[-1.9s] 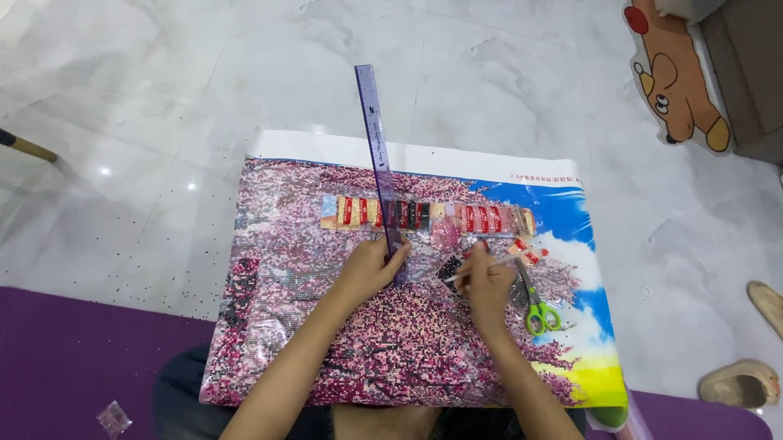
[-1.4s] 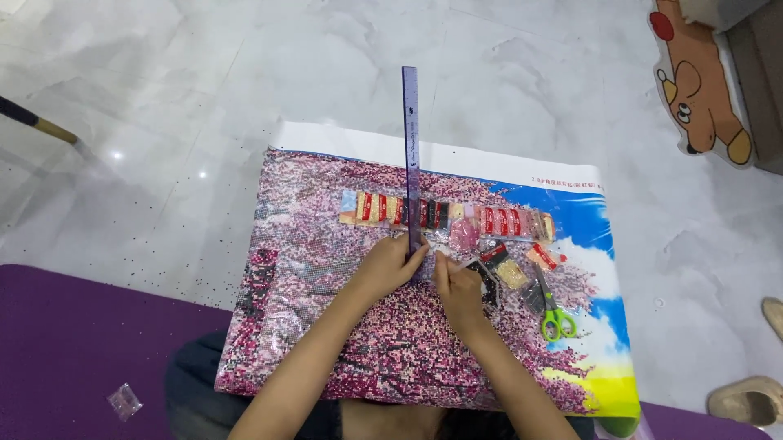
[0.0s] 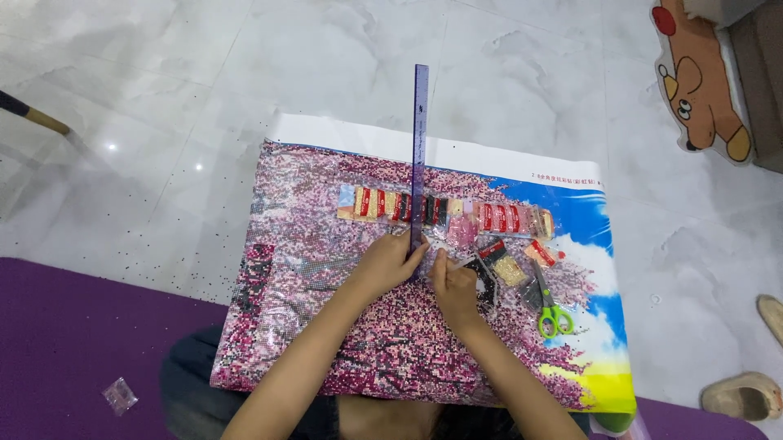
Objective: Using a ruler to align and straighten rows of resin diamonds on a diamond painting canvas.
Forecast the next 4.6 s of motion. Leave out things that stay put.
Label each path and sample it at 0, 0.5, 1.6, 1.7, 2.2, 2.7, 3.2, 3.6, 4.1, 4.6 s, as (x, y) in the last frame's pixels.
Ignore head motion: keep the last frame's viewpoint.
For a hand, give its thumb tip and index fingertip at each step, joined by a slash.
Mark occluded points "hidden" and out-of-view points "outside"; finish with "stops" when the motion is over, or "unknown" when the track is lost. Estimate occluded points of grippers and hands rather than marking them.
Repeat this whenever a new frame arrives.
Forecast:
translucent purple ruler: (418, 174) (415, 175) (417, 173) (417, 173) (413, 174) (302, 139) (194, 389) (199, 310) (278, 235) (284, 238)
clear diamond painting pen: (454, 264) (458, 267) (457, 265) (457, 264) (464, 266) (527, 283) (585, 384) (527, 272) (517, 267) (519, 271)
left hand: (420, 248)/(416, 252) (422, 250)/(417, 252) (421, 249)/(417, 252) (420, 249)/(416, 252) (420, 250)/(416, 252) (385, 204)/(394, 219) (237, 389)/(253, 388) (325, 346)/(329, 334) (349, 292)/(357, 291) (354, 296)/(360, 292)
right hand: (436, 255)/(428, 281) (439, 256)/(428, 279) (439, 253)/(428, 279) (439, 253)/(429, 280) (446, 254)/(431, 277) (524, 267)/(499, 277) (588, 357)/(545, 345) (516, 259)/(501, 286) (508, 256)/(493, 278) (505, 254)/(491, 271)

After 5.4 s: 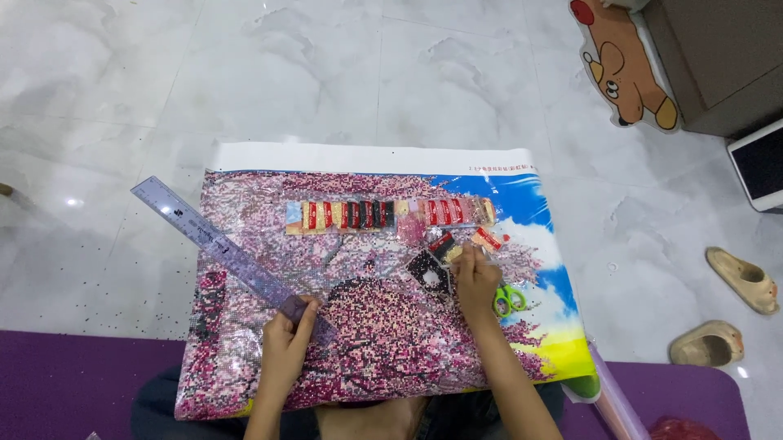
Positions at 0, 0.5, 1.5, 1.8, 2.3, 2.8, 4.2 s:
translucent purple ruler: (235, 262) (279, 227) (320, 227) (306, 222) (339, 206) (374, 210) (390, 221)
clear diamond painting pen: (477, 258) (416, 280) (405, 282) (418, 289) (412, 370) outside (471, 255)
left hand: (314, 309)/(320, 305) (357, 284)/(359, 283) (365, 290)/(361, 292) (357, 287)/(361, 294) (366, 290)/(354, 276) (388, 308)/(353, 275) (385, 306)/(354, 283)
right hand: (465, 249)/(452, 265) (393, 271)/(385, 299) (388, 274)/(386, 299) (390, 285)/(386, 291) unknown

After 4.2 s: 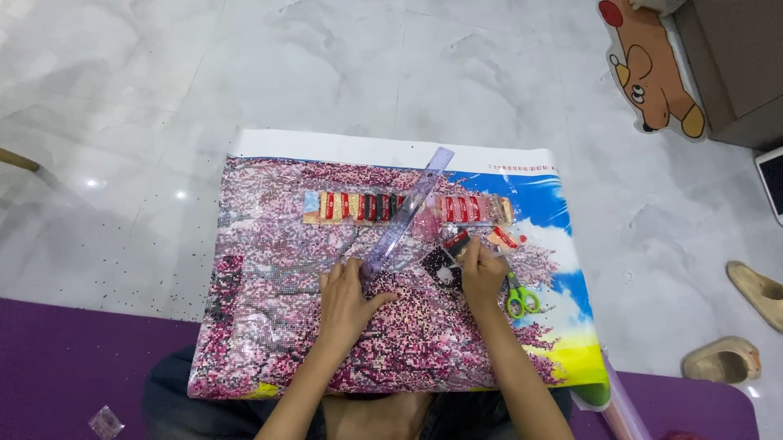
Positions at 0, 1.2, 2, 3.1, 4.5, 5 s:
translucent purple ruler: (405, 215) (402, 212) (400, 210) (260, 235) (331, 193) (320, 201)
clear diamond painting pen: (486, 254) (419, 284) (431, 272) (486, 253) (496, 250) (484, 256)
left hand: (395, 301)/(365, 277) (376, 274)/(367, 280) (378, 274)/(374, 277) (359, 268)/(367, 254) (354, 270)/(352, 264) (348, 265)/(350, 264)
right hand: (473, 238)/(459, 263) (399, 274)/(406, 300) (412, 266)/(408, 291) (470, 235)/(464, 263) (493, 230)/(472, 257) (484, 241)/(457, 259)

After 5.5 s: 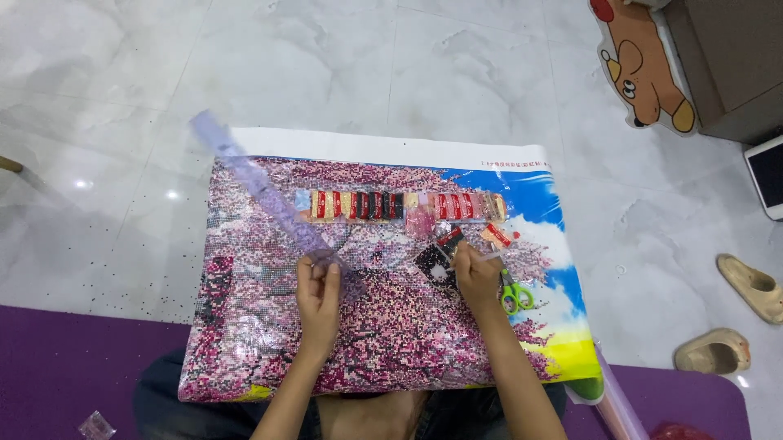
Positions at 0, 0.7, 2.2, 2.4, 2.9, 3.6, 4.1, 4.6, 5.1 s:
translucent purple ruler: (275, 205) (258, 212) (309, 203) (308, 203) (295, 203) (305, 212) (297, 204) (321, 200) (324, 201)
clear diamond painting pen: (480, 258) (478, 260) (405, 280) (388, 293) (480, 245) (466, 256) (478, 257) (409, 279) (397, 290)
left hand: (333, 264)/(331, 255) (346, 267)/(332, 254) (353, 273)/(353, 261) (354, 274)/(353, 259) (355, 271)/(352, 263) (356, 270)/(354, 267) (352, 267)/(353, 266) (362, 270)/(359, 264) (366, 270)/(361, 263)
right hand: (462, 247)/(454, 269) (462, 245)/(452, 266) (382, 269)/(383, 289) (373, 279)/(382, 294) (467, 231)/(457, 259) (448, 244)/(443, 266) (465, 240)/(451, 262) (383, 268)/(385, 292) (376, 279)/(388, 297)

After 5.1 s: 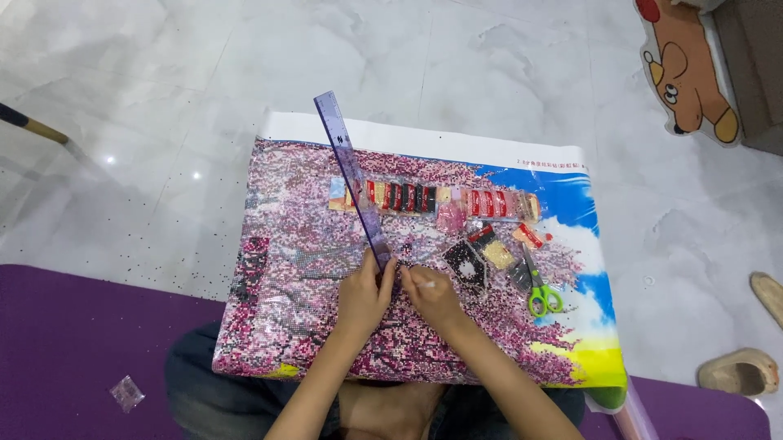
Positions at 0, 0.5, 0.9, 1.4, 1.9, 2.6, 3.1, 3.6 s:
translucent purple ruler: (356, 189) (367, 187) (421, 198) (422, 207) (427, 212) stops
clear diamond painting pen: (422, 282) (420, 287) (503, 295) (527, 269) (505, 253) (507, 253) (501, 252) (498, 251)
left hand: (394, 260)/(388, 253) (390, 264)/(388, 256) (401, 273)/(379, 249) (405, 289)/(379, 251) stops
right hand: (402, 270)/(413, 289) (402, 270)/(412, 285) (498, 274)/(471, 292) (521, 251)/(497, 273) (495, 234)/(480, 257) (497, 233)/(481, 258) (486, 235)/(479, 263) (484, 238)/(477, 256)

